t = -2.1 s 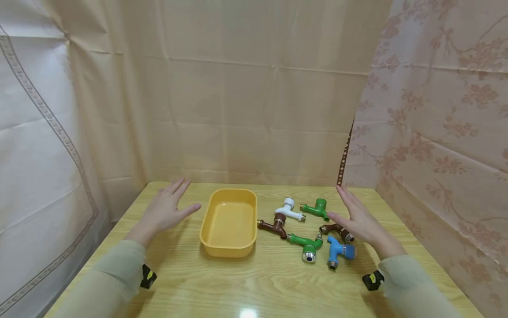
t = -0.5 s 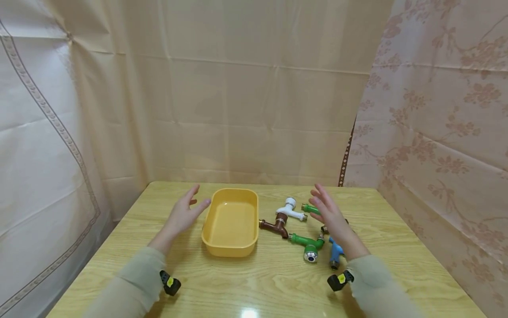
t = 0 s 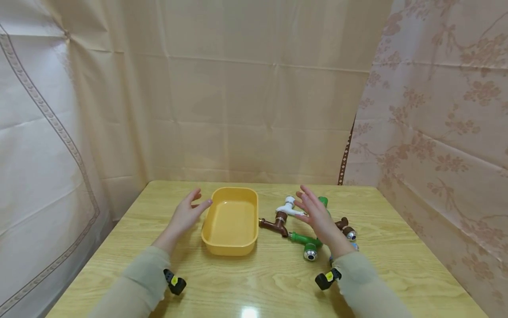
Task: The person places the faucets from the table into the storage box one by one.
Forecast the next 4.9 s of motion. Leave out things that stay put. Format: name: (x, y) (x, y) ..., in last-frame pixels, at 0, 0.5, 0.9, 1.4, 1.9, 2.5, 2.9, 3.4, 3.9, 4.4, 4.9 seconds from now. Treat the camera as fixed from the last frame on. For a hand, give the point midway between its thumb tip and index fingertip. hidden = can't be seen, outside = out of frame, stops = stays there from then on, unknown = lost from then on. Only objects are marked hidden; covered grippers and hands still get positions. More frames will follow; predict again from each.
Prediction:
yellow plastic storage box: (231, 221) (231, 221) (231, 221) (231, 221) (230, 221) (230, 224) (229, 229) stops
left hand: (206, 194) (206, 195) (209, 196) (210, 200) (211, 202) (209, 206) (207, 211) stops
right hand: (303, 190) (295, 191) (287, 193) (280, 195) (279, 195) (280, 197) (282, 201) (286, 203) (289, 199) (292, 191) (288, 192)

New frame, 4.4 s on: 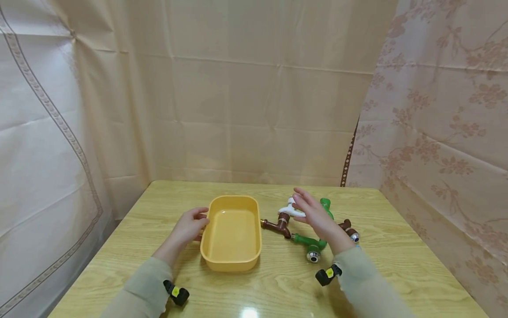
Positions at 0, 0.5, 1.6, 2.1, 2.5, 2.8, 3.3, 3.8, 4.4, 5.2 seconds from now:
brown faucet: (279, 227) (279, 227) (279, 227) (278, 225) (278, 226) (278, 226) (278, 226) (278, 224) (278, 225) (282, 205)
right hand: (295, 192) (291, 193) (281, 214) (279, 219) (280, 219) (280, 220) (279, 222) (282, 221) (281, 222) (283, 202)

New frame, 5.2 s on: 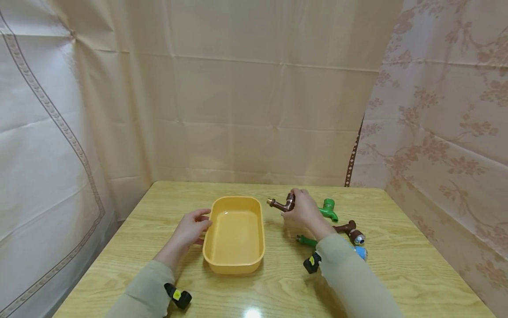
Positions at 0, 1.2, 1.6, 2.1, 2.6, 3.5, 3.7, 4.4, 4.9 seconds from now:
brown faucet: (285, 206) (269, 190) (261, 193) (250, 199) (243, 208) (245, 223) stops
right hand: (287, 203) (272, 187) (264, 191) (254, 197) (247, 204) (245, 207) (244, 207) (249, 204) (256, 203)

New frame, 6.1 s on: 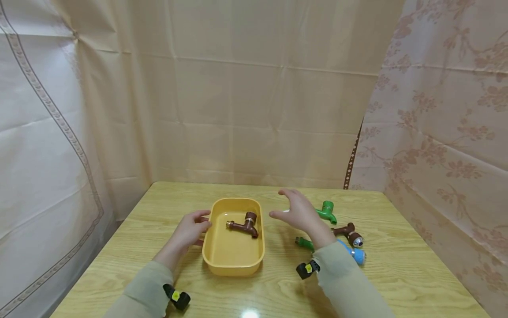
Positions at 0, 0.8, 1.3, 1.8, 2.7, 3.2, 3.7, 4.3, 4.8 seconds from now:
green faucet with chrome cap: (309, 246) (309, 246) (309, 246) (309, 246) (309, 246) (309, 246) (309, 246) (318, 250) (319, 251)
right hand: (274, 202) (283, 213) (288, 218) (293, 225) (301, 236) (303, 240) (305, 248) stops

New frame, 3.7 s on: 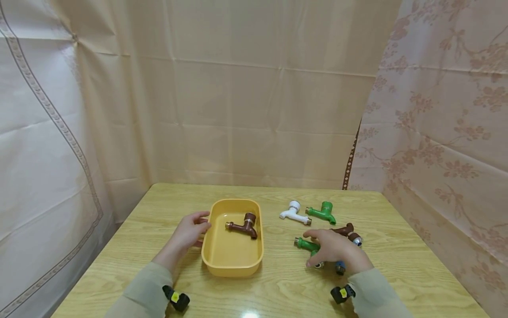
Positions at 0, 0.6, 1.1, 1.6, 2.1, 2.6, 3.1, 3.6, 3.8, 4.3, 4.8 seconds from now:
green faucet with chrome cap: (313, 248) (313, 248) (313, 248) (312, 244) (311, 240) (310, 235) (307, 230) (302, 227) (300, 225) (293, 222) (286, 219)
right hand: (304, 248) (306, 250) (305, 250) (303, 246) (302, 241) (301, 236) (299, 230) (294, 226) (292, 226) (286, 223) (278, 220)

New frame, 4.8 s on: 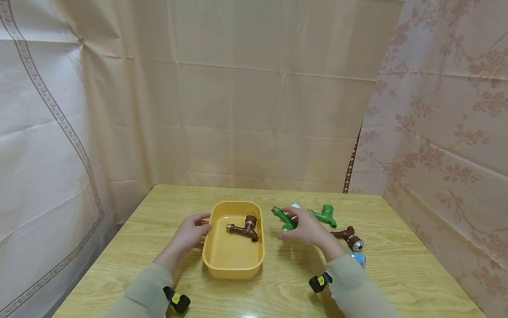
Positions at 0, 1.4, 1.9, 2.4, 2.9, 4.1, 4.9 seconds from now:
green faucet with chrome cap: (287, 221) (267, 203) (260, 199) (251, 197) (244, 203) (237, 230) (237, 230)
right hand: (279, 222) (259, 205) (251, 202) (242, 201) (237, 207) (235, 211) (242, 204)

